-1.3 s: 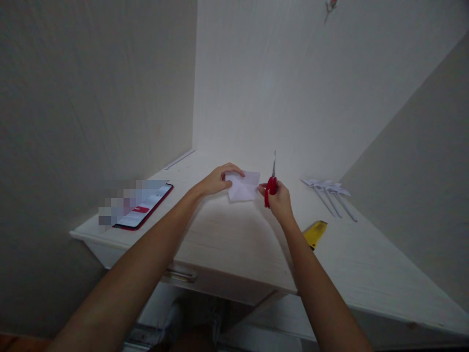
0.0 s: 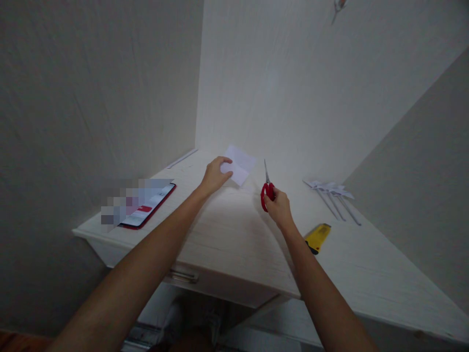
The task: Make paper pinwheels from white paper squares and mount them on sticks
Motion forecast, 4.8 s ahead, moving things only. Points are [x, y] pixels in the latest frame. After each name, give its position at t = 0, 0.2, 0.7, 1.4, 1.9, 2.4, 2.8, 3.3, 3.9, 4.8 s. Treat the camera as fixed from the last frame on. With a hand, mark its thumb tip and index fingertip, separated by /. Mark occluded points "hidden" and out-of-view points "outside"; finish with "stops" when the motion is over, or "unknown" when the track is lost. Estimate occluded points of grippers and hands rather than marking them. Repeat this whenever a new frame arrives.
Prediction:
red-handled scissors: [267, 187] [262, 191] [256, 198] stops
right hand: [262, 194]/[264, 192] [253, 197]/[260, 197] [256, 196]/[249, 208] [256, 196]/[249, 207] [255, 195]/[249, 207] [259, 196]/[247, 207] [261, 195]/[247, 207] [262, 193]/[248, 207] [260, 190]/[253, 206] [255, 191]/[254, 206]

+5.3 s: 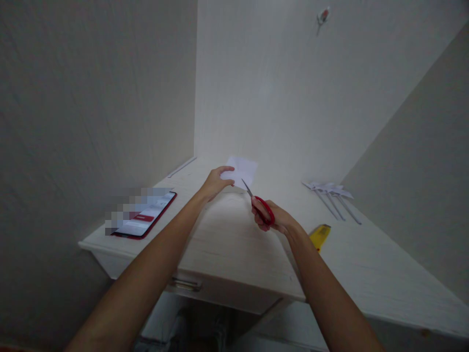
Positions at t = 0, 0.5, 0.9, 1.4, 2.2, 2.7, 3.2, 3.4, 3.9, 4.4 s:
white paper square: [240, 172] [226, 174] [230, 233] [233, 242] [239, 227] stops
red-handled scissors: [255, 201] [268, 205] [267, 208] [267, 208] [272, 209] stops
left hand: [235, 182]/[234, 169] [223, 178]/[221, 171] [221, 211]/[217, 225] [229, 238]/[234, 240] [231, 226]/[235, 221] [232, 226]/[237, 223] [232, 226]/[238, 227] [233, 228]/[237, 229] stops
right hand: [251, 198]/[254, 213] [266, 206]/[268, 212] [274, 212]/[271, 211] [268, 204]/[270, 206] [245, 211]/[241, 211] [244, 219]/[239, 222] [244, 221]/[239, 222] [242, 207]/[240, 209] [241, 205]/[239, 207] [236, 211]/[230, 205]

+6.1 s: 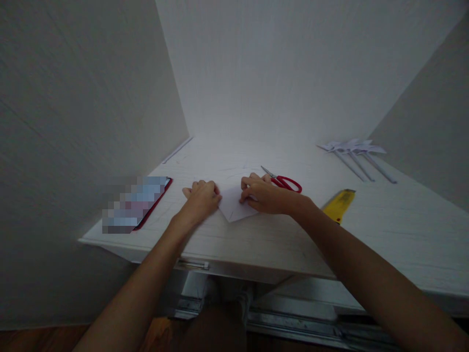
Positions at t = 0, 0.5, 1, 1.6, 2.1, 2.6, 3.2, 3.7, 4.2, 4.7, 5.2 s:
left hand: [218, 195]/[216, 194] [219, 194]/[218, 191] [228, 194]/[230, 193] [235, 201]/[236, 203] [232, 209]/[240, 206] [229, 208]/[238, 207] [228, 208]/[236, 207] [227, 208]/[236, 208] stops
right hand: [247, 200]/[243, 206] [247, 200]/[243, 206] [247, 199]/[242, 205] [247, 199]/[243, 206] [248, 198]/[244, 204] [254, 196]/[247, 201] [264, 213]/[262, 213] [253, 208]/[249, 207] [247, 208]/[239, 211] [247, 213]/[242, 218] [244, 206]/[241, 208]

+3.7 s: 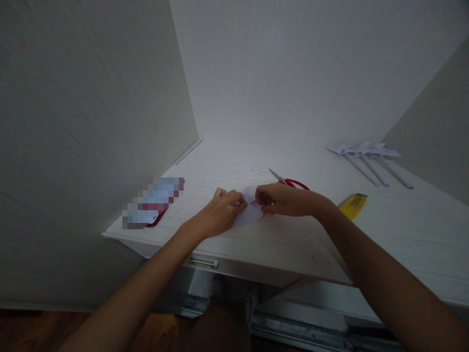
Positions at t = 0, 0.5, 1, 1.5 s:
right hand: [264, 210]/[260, 209] [258, 209]/[250, 212] [258, 214]/[253, 219] [255, 207]/[252, 209]

